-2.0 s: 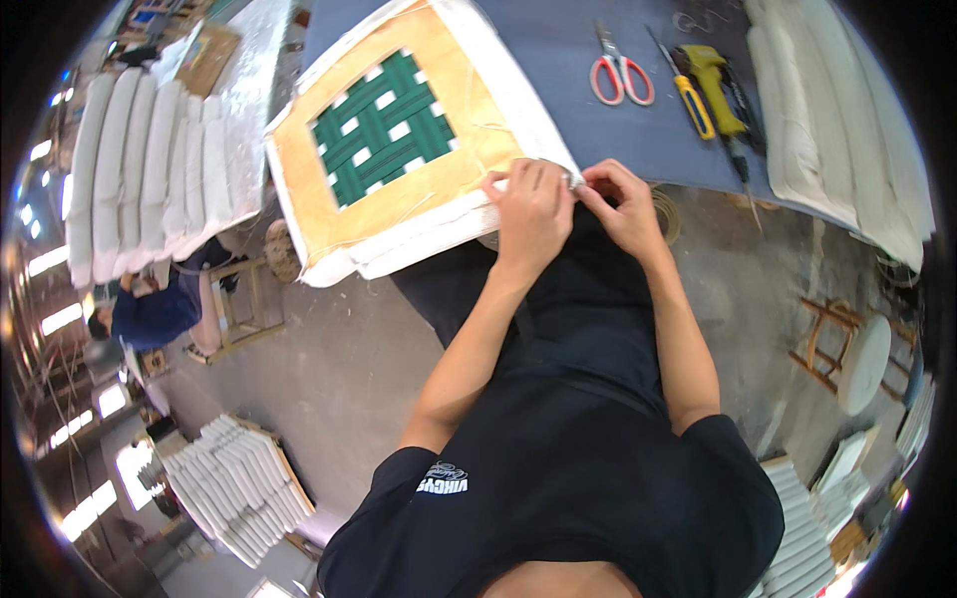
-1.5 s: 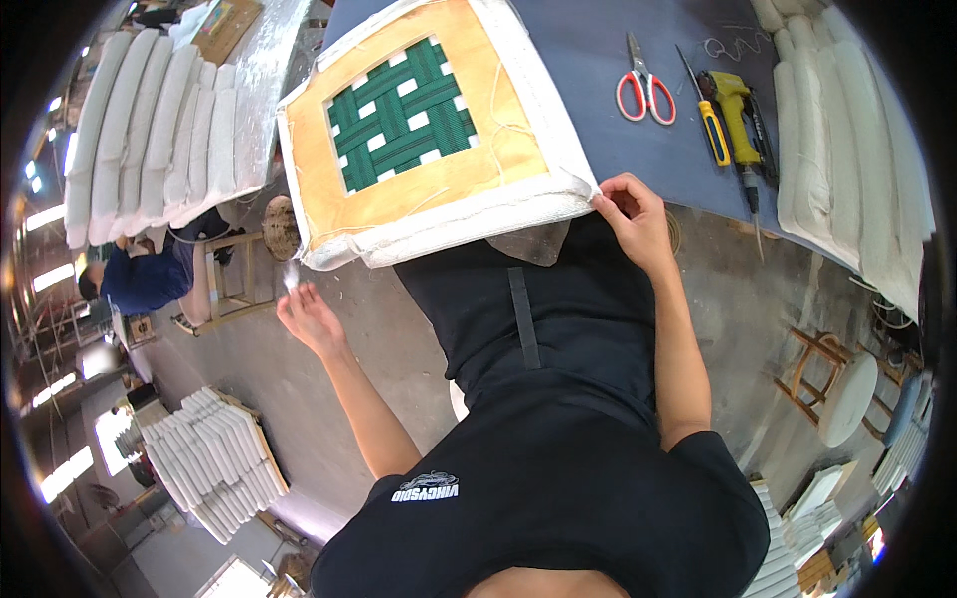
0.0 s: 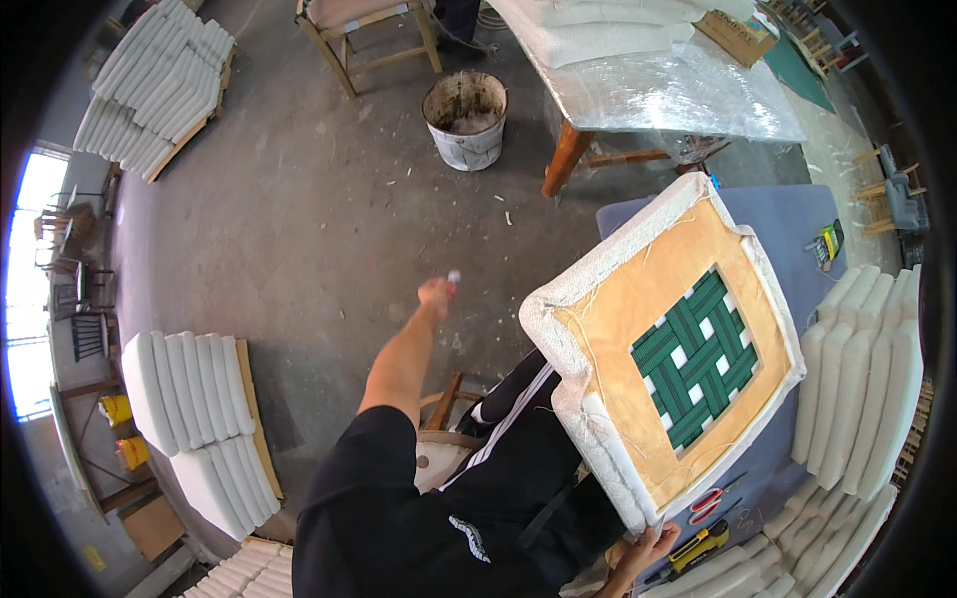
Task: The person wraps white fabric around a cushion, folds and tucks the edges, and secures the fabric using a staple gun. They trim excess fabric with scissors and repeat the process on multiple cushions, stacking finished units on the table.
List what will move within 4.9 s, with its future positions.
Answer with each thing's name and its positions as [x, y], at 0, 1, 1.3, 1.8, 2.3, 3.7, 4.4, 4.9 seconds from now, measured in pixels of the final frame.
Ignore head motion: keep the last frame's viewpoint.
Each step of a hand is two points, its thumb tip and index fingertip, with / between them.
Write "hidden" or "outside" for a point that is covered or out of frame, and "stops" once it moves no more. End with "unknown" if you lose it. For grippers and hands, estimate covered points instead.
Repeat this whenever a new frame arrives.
white fabric seat cushion with wooden base and green webbing: [673, 356] [654, 343] [676, 376] [699, 427] [699, 448] [698, 429] [699, 440] [696, 429]
left hand: [456, 269]/[455, 268] [463, 330]/[464, 316] [528, 358]/[551, 355] [653, 506]/[661, 512] [647, 518]/[653, 524] [623, 516]/[641, 520] [636, 518]/[642, 521] [613, 512]/[634, 514]
right hand: [652, 532]/[659, 533] [645, 520]/[654, 524] [629, 525]/[649, 516] [638, 519]/[648, 515] [641, 521]/[647, 519] [643, 519]/[657, 487] [631, 516]/[641, 516] [646, 511]/[654, 480]

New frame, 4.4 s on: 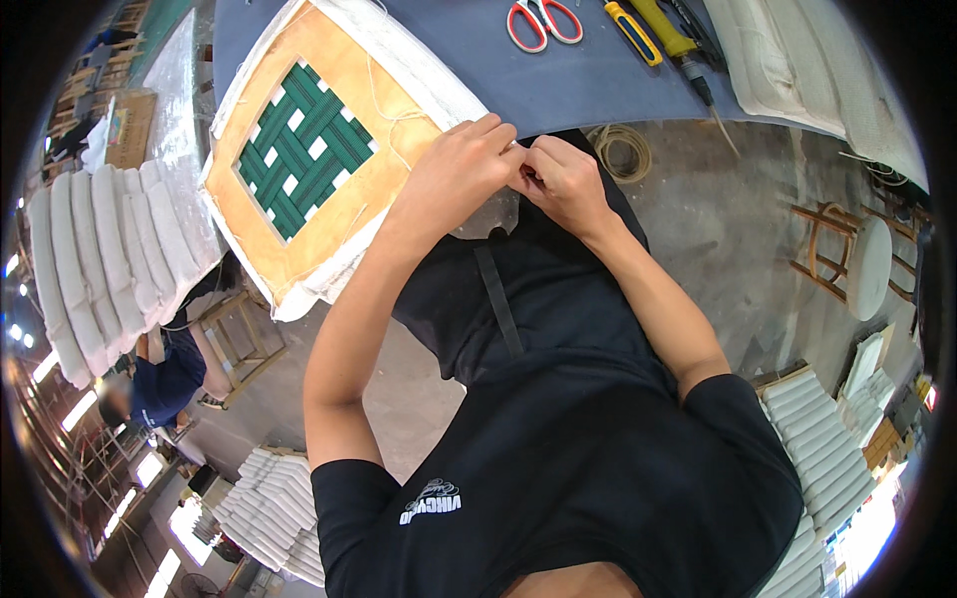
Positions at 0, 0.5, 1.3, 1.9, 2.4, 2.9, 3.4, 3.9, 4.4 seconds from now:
white fabric seat cushion with wooden base and green webbing: [332, 154] [339, 148] [339, 150] [338, 150] [334, 152] [344, 134] [331, 130] stops
left hand: [498, 169]/[506, 157] [495, 199]/[501, 167] [487, 196]/[495, 174] [489, 197]/[494, 176] [484, 200]/[493, 181] [486, 198]/[493, 181] [470, 198]/[479, 171] stops
right hand: [515, 166]/[516, 150] [516, 138]/[497, 117] [506, 143]/[487, 116] [529, 133]/[499, 116] [497, 158]/[487, 119] [513, 145]/[491, 116] [488, 154]/[471, 115] [492, 160]/[474, 116] [516, 138]/[476, 127]

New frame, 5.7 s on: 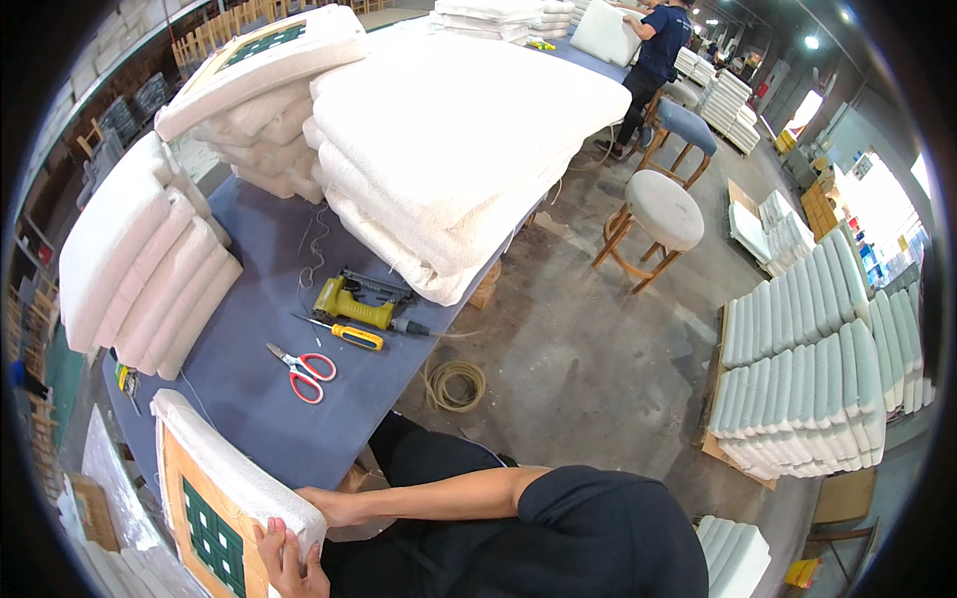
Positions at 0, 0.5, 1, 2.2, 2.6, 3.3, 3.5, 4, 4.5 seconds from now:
white fabric seat cushion with wooden base and green webbing: [227, 511] [222, 516] [235, 517] [250, 522] [251, 521] stops
left hand: [300, 548]/[294, 533] [291, 564]/[287, 550] [330, 536]/[317, 521] [359, 519]/[347, 507] [344, 507]/[339, 495] [348, 511]/[344, 497] [344, 509]/[342, 492] [339, 505]/[340, 499] [350, 505]/[345, 497]
right hand: [289, 526]/[267, 515] [274, 529]/[253, 519] [306, 519]/[286, 507] [366, 511]/[351, 500] [364, 508]/[355, 496] [353, 502]/[357, 493] stops

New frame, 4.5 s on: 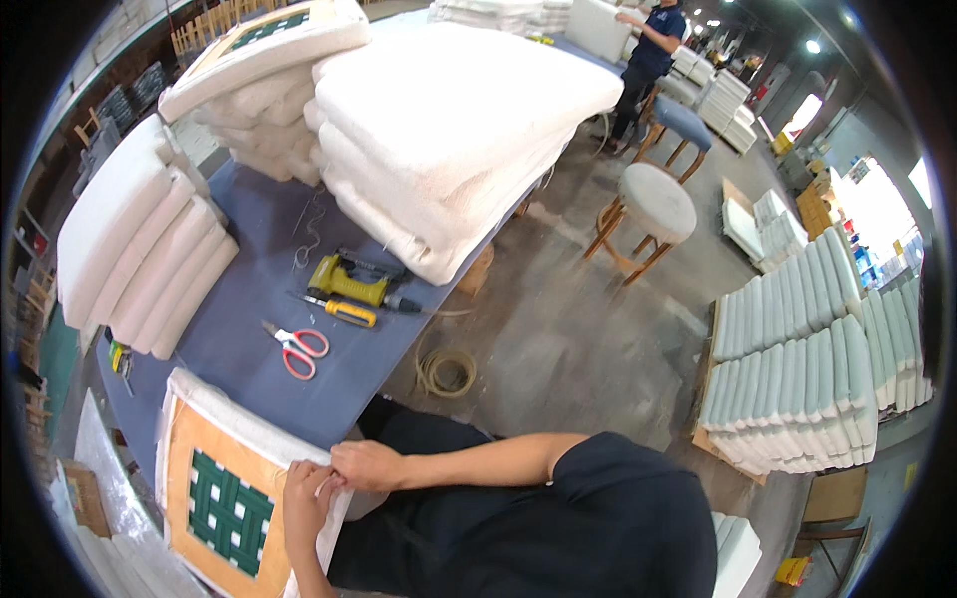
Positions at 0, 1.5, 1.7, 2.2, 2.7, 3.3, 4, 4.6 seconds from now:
white fabric seat cushion with wooden base and green webbing: [242, 493] [241, 506] [243, 504] [243, 504] [244, 507] [244, 495] [172, 492] [182, 506]
left hand: [335, 481]/[330, 472] [336, 487]/[333, 474] [347, 494]/[340, 477] [356, 495]/[342, 482] [359, 496]/[347, 487] [340, 506]/[323, 502] [228, 585]/[205, 581] [245, 594]/[218, 588]
right hand: [337, 480]/[339, 467] [352, 438]/[342, 436] [339, 441]/[326, 442] [333, 471]/[315, 447] [352, 483]/[327, 460] [295, 497]/[283, 503] [218, 532]/[194, 488] [216, 524]/[196, 510]

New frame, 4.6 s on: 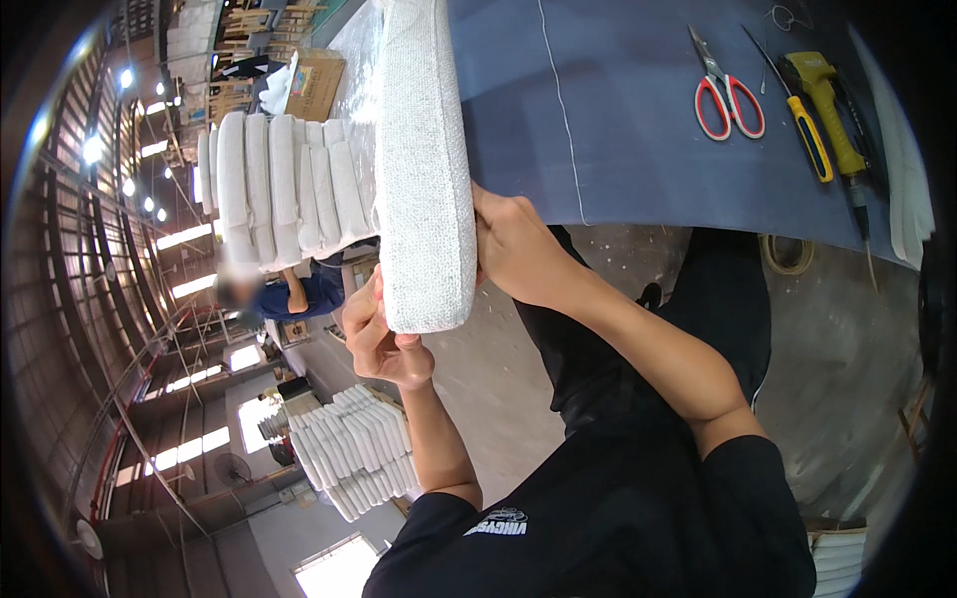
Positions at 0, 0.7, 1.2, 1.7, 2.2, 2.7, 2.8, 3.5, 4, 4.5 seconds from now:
white fabric seat cushion with wooden base and green webbing: [423, 172] [428, 163] [507, 162] [506, 163] [504, 170] [509, 171] [495, 179] [496, 179] [498, 172] [503, 174]
left hand: [413, 330]/[387, 295] [474, 322]/[446, 289] [647, 260]/[643, 244] [652, 260]/[648, 247] [652, 257]/[651, 248] [659, 252]/[657, 240] [654, 252]/[654, 241] [648, 247]/[655, 224] [643, 239]/[650, 225] [637, 262]/[651, 232]
right hand: [456, 213]/[444, 176] [516, 157]/[490, 189] [685, 188]/[651, 173] [657, 224]/[655, 171] [800, 94]/[810, 77] [828, 98]/[827, 61] [794, 103]/[789, 76] [692, 268]/[672, 219] [689, 271]/[674, 219] [686, 273]/[674, 223]

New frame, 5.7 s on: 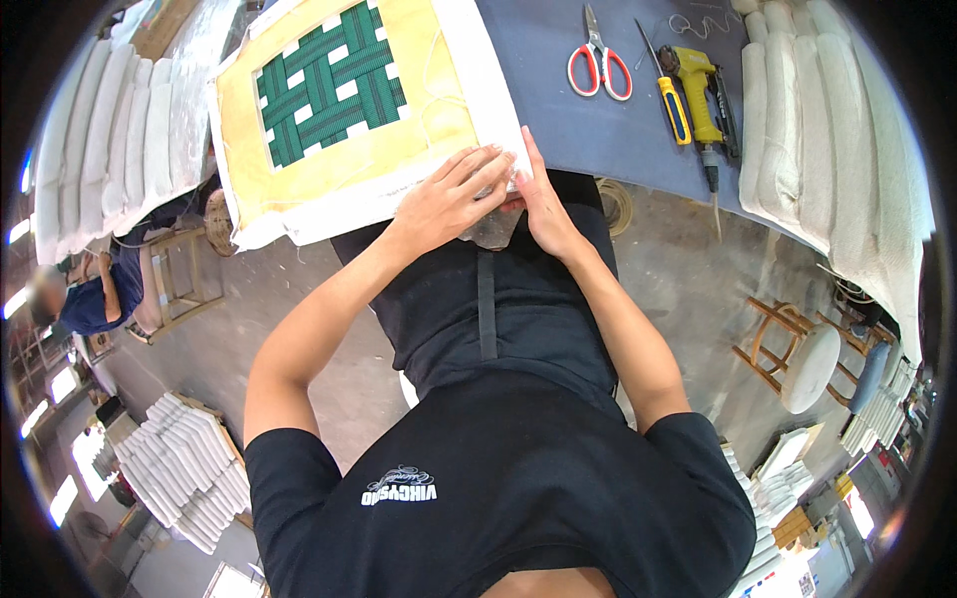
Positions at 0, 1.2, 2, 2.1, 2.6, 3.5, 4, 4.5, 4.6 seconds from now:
white fabric seat cushion with wooden base and green webbing: [353, 102] [351, 98] [378, 73] [358, 67] [287, 46] [363, 93] [363, 95] stops
left hand: [483, 196]/[503, 174] [485, 196]/[503, 178] [435, 184]/[422, 144] [357, 151]/[332, 114] [211, 179]/[185, 137] [494, 205]/[497, 190] [493, 202]/[497, 191] [491, 211]/[492, 204] [491, 210]/[491, 201]
right hand: [521, 164]/[527, 128] [532, 186]/[528, 146] [406, 167]/[383, 140] [371, 153]/[340, 137] [297, 159]/[282, 156] [509, 223]/[481, 198] [521, 162]/[503, 139] [528, 163]/[512, 145] [528, 161]/[517, 138]

